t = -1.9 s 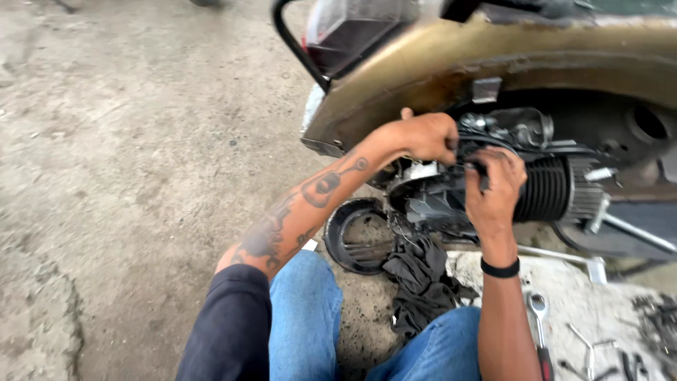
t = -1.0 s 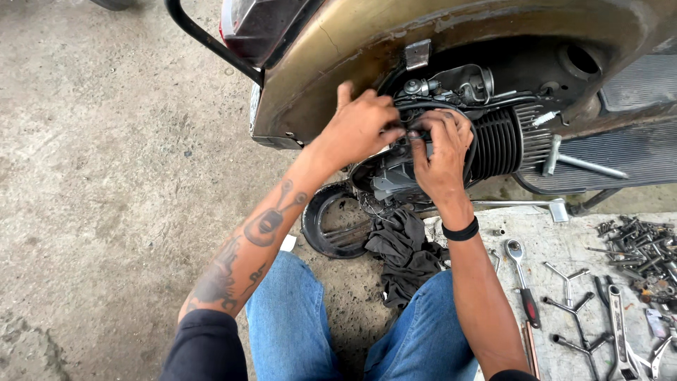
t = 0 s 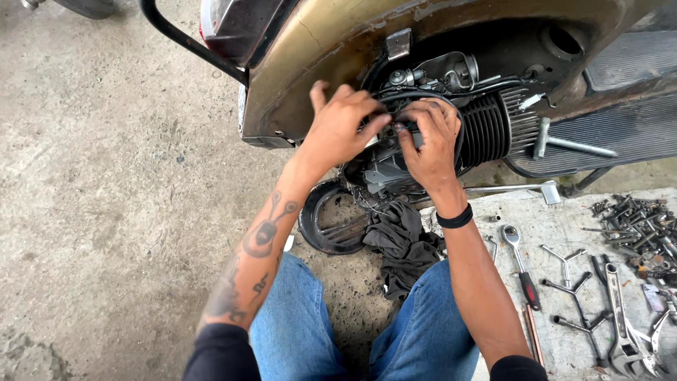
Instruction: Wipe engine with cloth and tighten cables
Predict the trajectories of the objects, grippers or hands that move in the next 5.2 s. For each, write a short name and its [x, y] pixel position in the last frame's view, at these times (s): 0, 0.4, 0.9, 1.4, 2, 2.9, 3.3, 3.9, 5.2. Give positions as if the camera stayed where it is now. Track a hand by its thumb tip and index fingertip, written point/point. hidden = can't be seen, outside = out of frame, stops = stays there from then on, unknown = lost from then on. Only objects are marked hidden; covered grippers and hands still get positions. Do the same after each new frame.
dark grey cloth rag: [402, 246] [402, 246] [402, 246] [397, 239] [376, 235] [380, 221] [396, 185] [384, 150] [379, 150]
left hand: [384, 125]/[379, 118] [368, 135]/[371, 130] [358, 136]/[365, 135] [347, 144]/[352, 134] [394, 206]/[391, 177] [384, 183]/[386, 184] [380, 179]/[369, 198] [370, 157]/[366, 179] [376, 161]/[376, 178]
right hand: [397, 122]/[400, 120] [390, 130]/[391, 121] [398, 125]/[400, 122] [402, 232]/[408, 232] [433, 216]/[433, 215] [423, 234]/[417, 223] [420, 186]/[418, 191] [402, 163]/[403, 157] [406, 156]/[401, 137]

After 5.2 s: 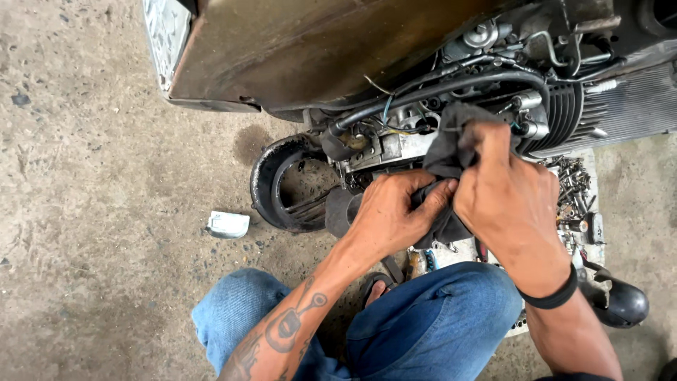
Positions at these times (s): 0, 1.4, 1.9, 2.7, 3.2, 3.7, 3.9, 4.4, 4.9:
dark grey cloth rag: [444, 159] [470, 156] [469, 156] [470, 170] [456, 164] [448, 157] [487, 207] [475, 179] [465, 202]
left hand: [449, 184]/[437, 204] [464, 204]/[439, 219] [469, 211]/[441, 226] [470, 217]/[440, 239] [472, 211]/[445, 228] [454, 201]/[434, 220] [470, 218]/[446, 233] [462, 196]/[438, 230] [458, 189]/[438, 229]
right hand: [484, 172]/[479, 141] [473, 167]/[502, 139] [483, 178]/[482, 155] [497, 184]/[483, 183] [486, 159]/[471, 175] [456, 145]/[462, 158] [518, 189]/[540, 207] [479, 186]/[489, 171] [486, 173]/[472, 181]

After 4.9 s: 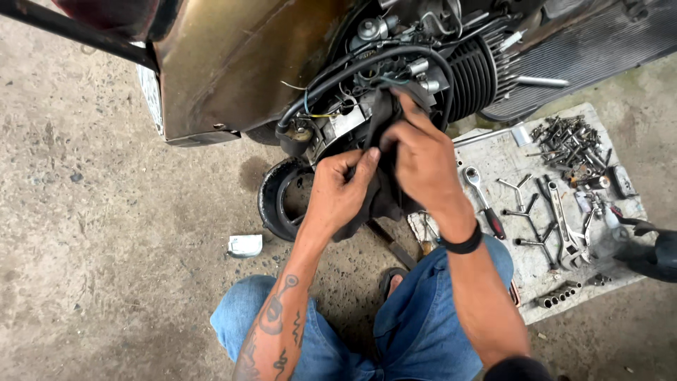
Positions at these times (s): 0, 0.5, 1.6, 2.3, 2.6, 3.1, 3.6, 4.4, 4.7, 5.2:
dark grey cloth rag: [383, 159] [422, 146] [424, 123] [417, 153] [420, 150] [417, 157] [422, 148] [419, 147] [415, 157] [426, 148]
left hand: [371, 149]/[366, 185] [410, 165]/[401, 196] [402, 155]/[391, 180] [404, 164]/[374, 191] [407, 168]/[377, 195] [407, 161]/[403, 191] [406, 161]/[399, 190] [401, 165]/[369, 193] [405, 166]/[375, 194] [405, 168]/[374, 196]
right hand: [394, 133]/[385, 142] [444, 81]/[455, 51] [416, 63]/[412, 50] [407, 78]/[404, 67] [439, 43]/[436, 40] [437, 77]/[428, 69] [449, 68]/[432, 69] [407, 70]/[412, 61] [417, 61]/[416, 58] [395, 84]/[391, 77]

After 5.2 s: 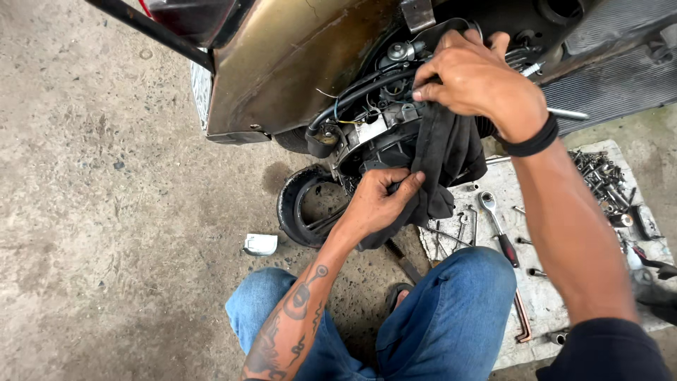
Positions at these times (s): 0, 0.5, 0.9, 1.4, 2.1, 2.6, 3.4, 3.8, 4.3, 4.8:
dark grey cloth rag: [442, 159] [460, 172] [461, 170] [383, 240] [365, 228] [350, 217] [344, 206] [355, 221] [350, 234] [345, 238]
left hand: [422, 174]/[391, 197] [441, 218]/[419, 234] [425, 233]/[423, 234] [332, 130]/[335, 150] [336, 123]/[337, 128] [342, 128]/[347, 125] [343, 126]/[348, 130] [338, 124]/[346, 131] [327, 121]/[343, 116] [332, 126]/[338, 120]
right hand: [418, 100]/[415, 95] [571, 100]/[560, 93] [588, 116]/[584, 107] [423, 177]/[410, 176] [411, 172]/[398, 176] [396, 165]/[386, 158] [372, 156]/[379, 157] [388, 207]/[391, 206] [382, 230]/[382, 227] [378, 236]/[378, 232]

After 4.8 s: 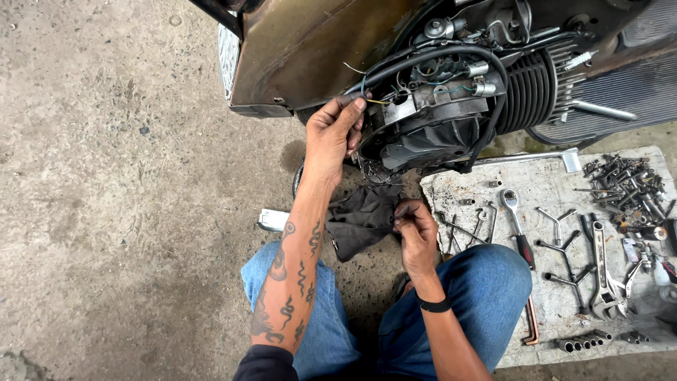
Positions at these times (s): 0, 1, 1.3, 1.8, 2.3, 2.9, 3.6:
dark grey cloth rag: [362, 219] [346, 193] [347, 194] [348, 197] [406, 203] [413, 200] [354, 204]
left hand: [361, 101]/[367, 96] [351, 94]/[359, 118] [356, 97]/[362, 115] [354, 101]/[360, 126] [368, 134]/[375, 132] [419, 176]/[396, 186] [331, 189]/[331, 178]
right hand: [396, 221]/[395, 216] [365, 101]/[370, 83] [367, 101]/[366, 95] [370, 101]/[363, 106] [420, 210]/[424, 216] [431, 194]/[440, 169] [390, 197]/[376, 210]

